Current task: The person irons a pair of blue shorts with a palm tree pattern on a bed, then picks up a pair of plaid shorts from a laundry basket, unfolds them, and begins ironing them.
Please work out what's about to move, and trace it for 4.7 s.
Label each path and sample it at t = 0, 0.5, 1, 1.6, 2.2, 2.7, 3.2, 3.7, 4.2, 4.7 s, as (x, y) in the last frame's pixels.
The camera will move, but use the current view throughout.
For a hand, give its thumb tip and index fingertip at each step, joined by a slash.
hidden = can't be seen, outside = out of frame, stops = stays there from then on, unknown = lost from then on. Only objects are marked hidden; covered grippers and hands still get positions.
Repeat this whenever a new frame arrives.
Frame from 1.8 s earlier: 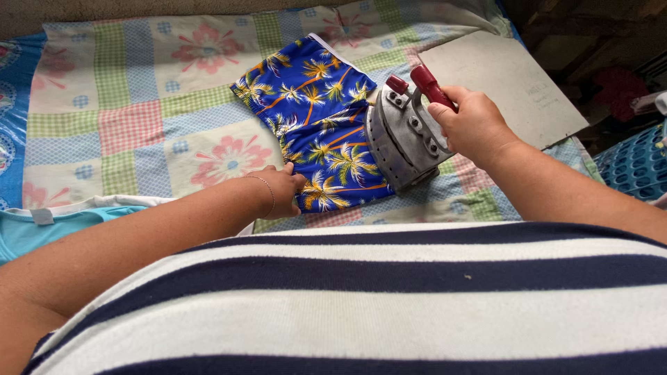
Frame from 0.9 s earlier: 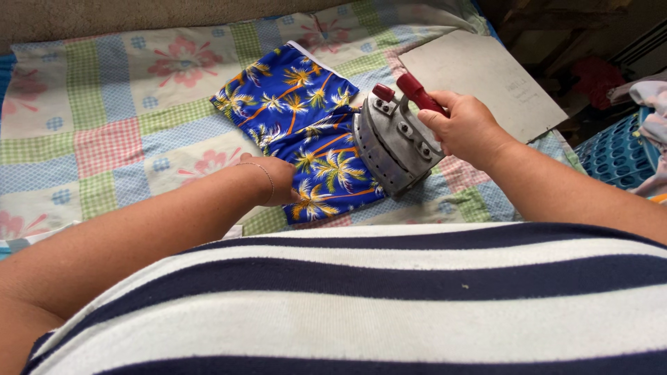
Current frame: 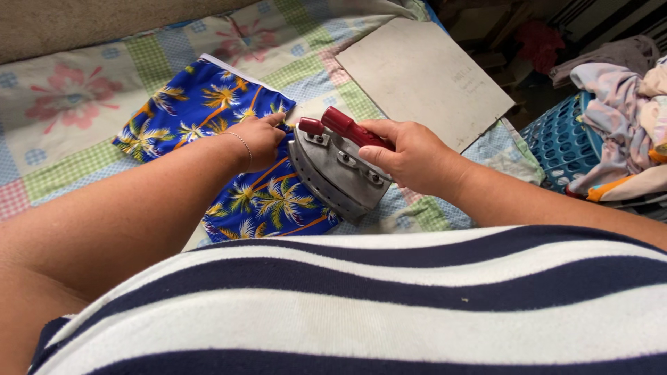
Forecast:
metal charcoal iron with red handle: (338, 167) (337, 167) (333, 154) (326, 166) (315, 168) (282, 171) (265, 171) (255, 163) (250, 161) (242, 169)
blue palm tree print shorts: (235, 148) (235, 148) (242, 156) (224, 180) (213, 185) (188, 188) (170, 189) (162, 200) stops
left hand: (270, 149)/(286, 141) (264, 147)/(284, 135) (245, 193)/(233, 140) (210, 216)/(177, 183) (195, 221)/(199, 197) (181, 226)/(183, 199) (178, 232)/(178, 203) (177, 231)/(178, 201) (181, 219)/(181, 203) (144, 201)/(138, 171)
right hand: (361, 155)/(353, 133) (355, 152)/(350, 130) (348, 131)/(340, 116) (339, 141)/(332, 124) (334, 162)/(329, 122) (301, 160)/(287, 126) (278, 160)/(275, 127) (262, 149)/(261, 114) (257, 149)/(256, 117) (254, 158)/(251, 121)

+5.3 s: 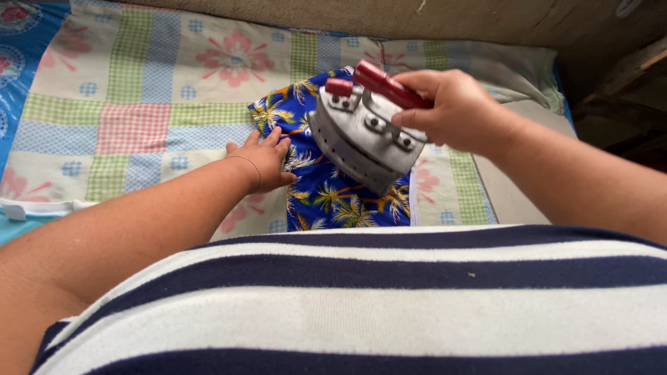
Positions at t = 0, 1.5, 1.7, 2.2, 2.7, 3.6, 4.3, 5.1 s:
metal charcoal iron with red handle: (367, 128) (357, 113) (352, 109) (335, 101) (345, 100) (333, 94) (349, 91) (359, 90)
left hand: (295, 181)/(287, 138) (281, 172)/(267, 116) (279, 169)/(264, 110) (294, 175)/(281, 124) (291, 180)/(275, 122) (288, 180)/(268, 115) (288, 182)/(270, 110) (288, 182)/(271, 117)
right hand: (397, 123)/(391, 88) (378, 87)/(372, 68) (368, 72)/(365, 59) (345, 65)/(349, 49) (359, 65)/(365, 51) (361, 46)/(350, 47) (376, 53)/(371, 52) (385, 48)/(382, 44)

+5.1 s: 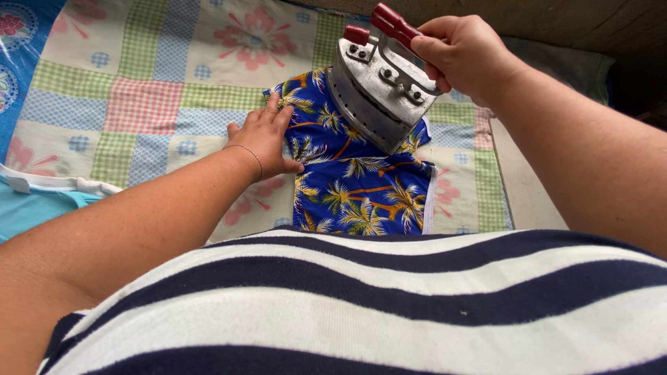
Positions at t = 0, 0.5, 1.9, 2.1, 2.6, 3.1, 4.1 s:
metal charcoal iron with red handle: (382, 85) (369, 95) (337, 111) (342, 114) (360, 104) (388, 88) (407, 95)
left hand: (301, 175)/(288, 107) (305, 166)/(286, 163) (308, 182)/(287, 120) stops
right hand: (414, 43)/(411, 39) (407, 53)/(398, 58) (359, 74)/(355, 74) (365, 76)/(359, 73) (383, 67)/(381, 64) (416, 52)/(411, 48) (446, 57)/(443, 48)

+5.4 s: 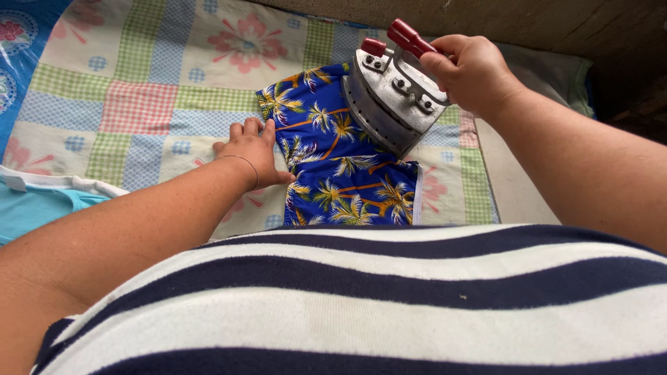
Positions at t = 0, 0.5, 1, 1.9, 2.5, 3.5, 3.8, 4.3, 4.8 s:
metal charcoal iron with red handle: (396, 94) (392, 96) (383, 96) (369, 156) (389, 155) (411, 162) (411, 166) (406, 166) (398, 172)
left hand: (294, 184)/(269, 122) (295, 176)/(271, 128) (291, 189)/(289, 173) (302, 211)/(309, 203) (306, 213)/(314, 204) (323, 220)/(328, 207) (324, 223)/(329, 209) (321, 223)/(326, 208) (318, 225)/(326, 209)
right hand: (423, 60)/(427, 53) (420, 87)/(424, 56) (409, 91)/(415, 62) (392, 151)/(394, 123) (414, 152)/(420, 121) (438, 160)/(440, 133) (438, 162)/(436, 135) (433, 160)/(433, 133) (432, 168)/(424, 138)

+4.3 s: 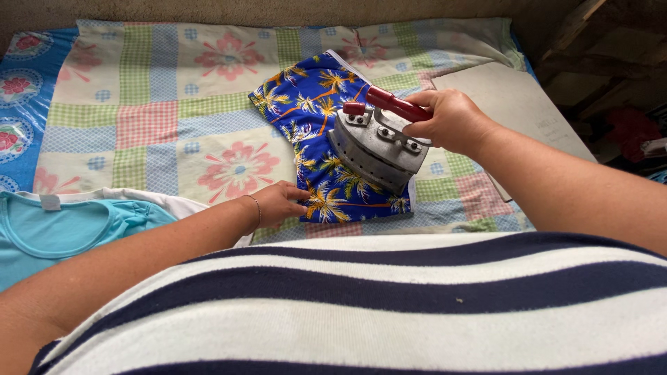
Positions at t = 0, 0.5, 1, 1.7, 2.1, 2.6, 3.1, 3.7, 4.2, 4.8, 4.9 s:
metal charcoal iron with red handle: (379, 144) (373, 151) (375, 151) (370, 156) (369, 161) (367, 162) (366, 177) (369, 171) (376, 162) (381, 155) (380, 155)
left hand: (307, 212)/(310, 198) (304, 215)/(310, 199) (306, 215)/(313, 199) (304, 215)/(309, 196) (304, 216)/(307, 193) (303, 216)/(307, 192) (304, 217)/(304, 181) (304, 219)/(307, 192) stops
right hand: (404, 133)/(401, 108) (405, 142)/(393, 114) (400, 148)/(403, 125) (373, 126)/(387, 124) (368, 132)/(381, 129) (366, 133)/(381, 129) (366, 156)/(381, 148) (368, 141)/(389, 143) (378, 125)/(396, 134) (387, 114)/(409, 136) (387, 115)/(408, 136)

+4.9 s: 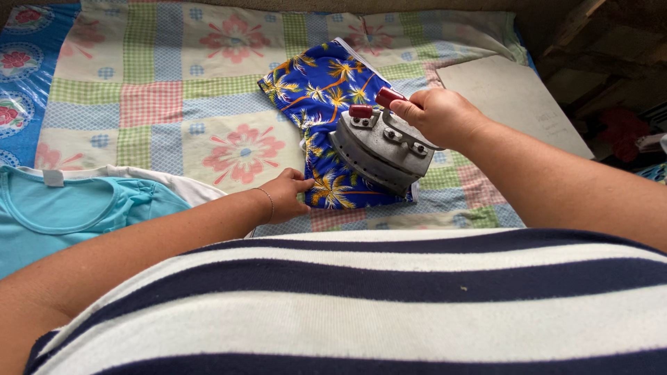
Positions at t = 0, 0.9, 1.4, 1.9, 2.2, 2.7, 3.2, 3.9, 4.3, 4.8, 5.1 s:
metal charcoal iron with red handle: (382, 145) (390, 150) (406, 159) (418, 159) (453, 154) (558, 150) (621, 156) (609, 143) (615, 142) (609, 128) (609, 128)
blue palm tree print shorts: (329, 123) (344, 123) (362, 130) (364, 135) (357, 138) (393, 145) (393, 145) (393, 145) (393, 145) (372, 146) (377, 145)
left hand: (308, 213)/(312, 182) (314, 208)/(313, 189) (324, 209)/(321, 198) (328, 212)/(314, 197) (325, 218)/(313, 204) (365, 193)/(345, 183) (467, 178)/(456, 162) (447, 171)/(433, 154) (376, 172)/(360, 155) (325, 204)/(308, 197) (337, 215)/(322, 216)
right hand: (391, 103)/(411, 126) (406, 122)/(411, 131) (422, 131)/(416, 137) (435, 136)/(428, 138) (477, 130)/(478, 141) (585, 125)/(573, 130) (645, 127)/(635, 135) (641, 108)/(629, 114) (636, 94)/(658, 69) (528, 112)/(534, 85) (472, 134)/(468, 111)

